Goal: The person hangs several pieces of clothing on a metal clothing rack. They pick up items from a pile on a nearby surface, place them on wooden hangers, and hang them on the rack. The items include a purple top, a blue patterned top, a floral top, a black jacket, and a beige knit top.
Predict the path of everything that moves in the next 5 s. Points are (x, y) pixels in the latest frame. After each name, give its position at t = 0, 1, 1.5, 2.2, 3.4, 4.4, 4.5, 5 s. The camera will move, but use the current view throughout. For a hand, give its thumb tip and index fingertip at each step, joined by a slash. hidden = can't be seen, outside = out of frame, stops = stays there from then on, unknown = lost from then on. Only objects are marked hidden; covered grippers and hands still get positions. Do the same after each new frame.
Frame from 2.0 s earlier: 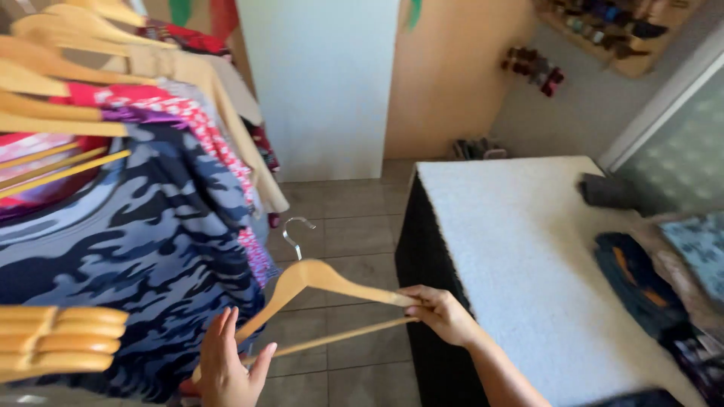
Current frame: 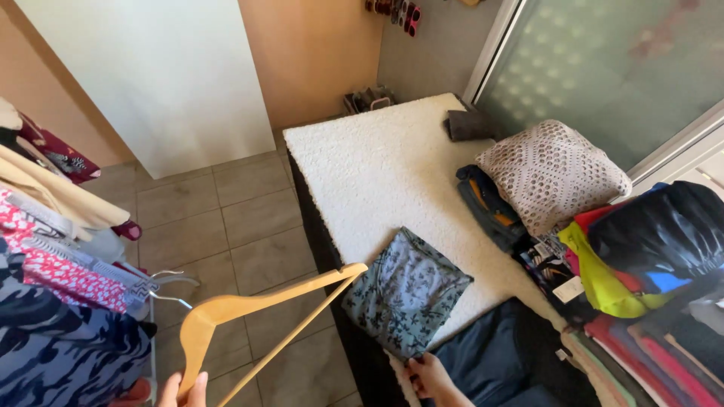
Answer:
wooden hanger: (209, 318) outside outside outside (69, 379) (90, 388) (93, 384) (149, 339)
green floral top: (405, 292) (385, 310) outside outside outside outside outside outside
left hand: (203, 377)/(193, 374) outside outside outside (73, 374)/(57, 388) (67, 384)/outside (61, 388)/outside (105, 397)/(58, 366)
right hand: (411, 358)/(412, 364) (397, 236)/(396, 234) (222, 326)/(220, 331) (131, 343)/(116, 341) (265, 244)/(249, 239) (191, 305)/(189, 309) (195, 303)/(196, 302) (236, 308)/(231, 301)

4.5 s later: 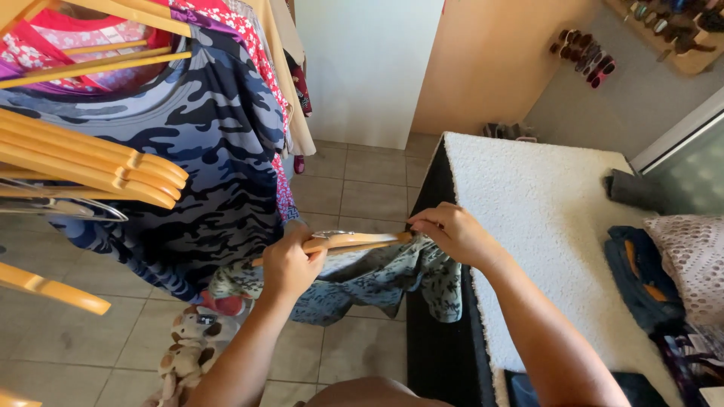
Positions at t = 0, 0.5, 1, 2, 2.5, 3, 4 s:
wooden hanger: (334, 242) (368, 232) (400, 203) (403, 175) (371, 171) (406, 186) (361, 197)
green floral top: (356, 285) (356, 301) (375, 306) (380, 274) (368, 280) (367, 296) (357, 293)
left hand: (314, 236)/(310, 247) (338, 254)/(324, 219) (282, 254)/(284, 255) (293, 223)/(277, 212) (267, 230)/(251, 223) (286, 237)/(291, 220) (252, 257)/(257, 250)
right hand: (416, 220)/(410, 221) (423, 242)/(420, 235) (458, 234)/(455, 219) (466, 226)/(471, 201) (509, 223)/(497, 215) (468, 226)/(464, 215) (429, 208)/(427, 201)

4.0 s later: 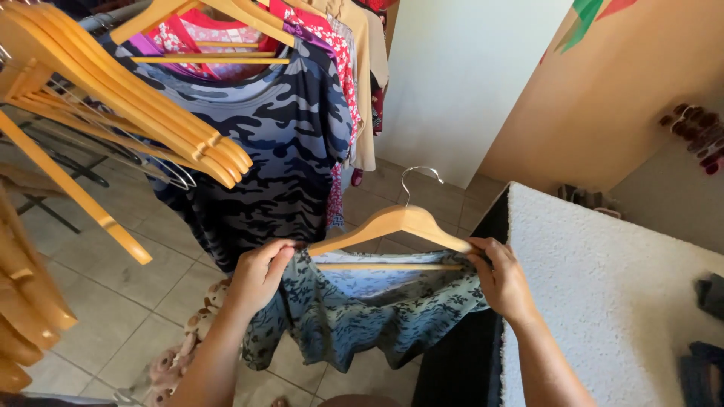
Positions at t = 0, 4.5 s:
wooden hanger: (404, 222) (196, 4)
green floral top: (373, 314) (256, 172)
right hand: (470, 252)/(470, 244) (363, 231)/(362, 210)

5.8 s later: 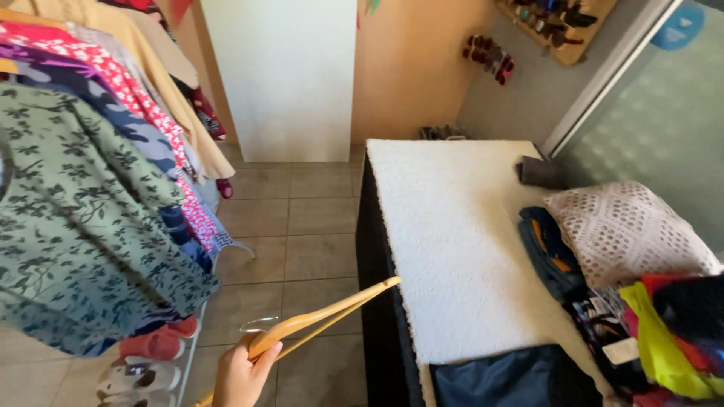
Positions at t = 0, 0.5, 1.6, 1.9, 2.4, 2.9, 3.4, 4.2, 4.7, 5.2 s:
wooden hanger: (269, 338) (224, 345) outside (92, 406) (160, 282) (211, 259) (184, 248) (190, 243) (223, 245) (214, 257)
black jacket: (515, 380) (515, 380) outside outside (75, 404) (165, 378) (188, 364) (161, 336) (103, 385) (52, 405)
left hand: (276, 345)/(266, 341) (235, 350)/(226, 353) outside (125, 393)/(122, 406) (197, 284)/(184, 293) (238, 260)/(227, 267) (195, 254)/(186, 252) (175, 256)/(166, 253) (190, 255)/(188, 249) (198, 259)/(192, 257)

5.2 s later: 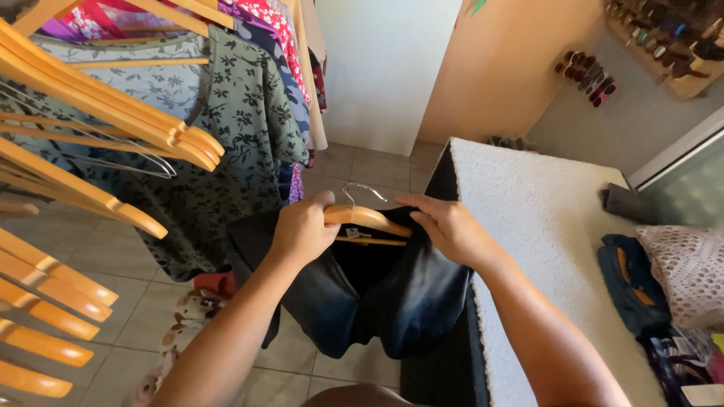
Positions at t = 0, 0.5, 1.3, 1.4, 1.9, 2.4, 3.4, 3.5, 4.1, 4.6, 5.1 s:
wooden hanger: (356, 217) (376, 212) (394, 171) (395, 175) (396, 185) (415, 155) (413, 175) (413, 156) (425, 182) (505, 201) (679, 296)
black jacket: (362, 288) (360, 283) (363, 279) (360, 280) (361, 272) (366, 251) (364, 271) (364, 250) (370, 270) (432, 300) (531, 369)
left hand: (333, 216)/(328, 214) (342, 221)/(332, 205) (326, 188)/(324, 178) (325, 191)/(329, 180) (346, 208)/(334, 203) (360, 182)/(345, 178) (361, 199)/(343, 193) (360, 198)/(342, 192) (371, 186)/(359, 190) (471, 186)/(467, 174) (632, 271)/(642, 261)
right hand: (414, 212)/(396, 198) (416, 230)/(417, 214) (416, 198)/(432, 171) (416, 197)/(426, 179) (412, 201)/(425, 177) (358, 282)/(363, 276) (364, 285)/(355, 289) (363, 285)/(356, 290) (379, 327)/(378, 329) outside outside

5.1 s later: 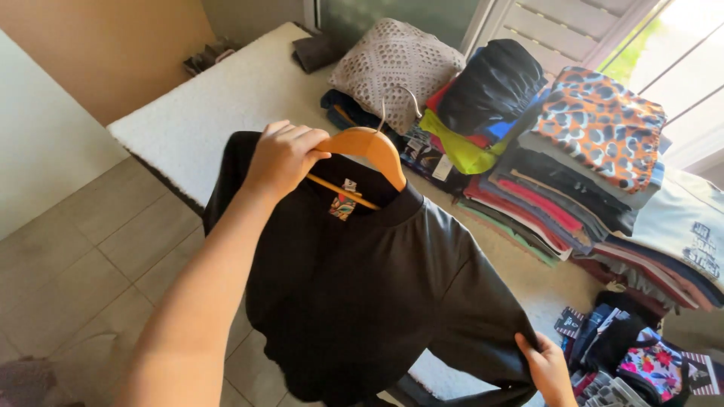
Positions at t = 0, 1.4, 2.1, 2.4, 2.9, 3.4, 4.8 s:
wooden hanger: (368, 147) (398, 179) (398, 179) (398, 179) (398, 179) (399, 184) outside
black jacket: (351, 288) (358, 267) (358, 267) (358, 267) (358, 267) (357, 266) outside
left hand: (328, 155)/(325, 142) (312, 330)/(326, 305) (306, 340)/(329, 317) (306, 334)/(325, 317) (305, 335)/(321, 324) (320, 344)/(324, 327) outside
right hand: (515, 337)/(511, 335) (352, 313)/(353, 305) (338, 293)/(337, 292) (346, 276)/(345, 279) (381, 225)/(380, 222) (406, 208)/(424, 201) (160, 379)/(149, 369)

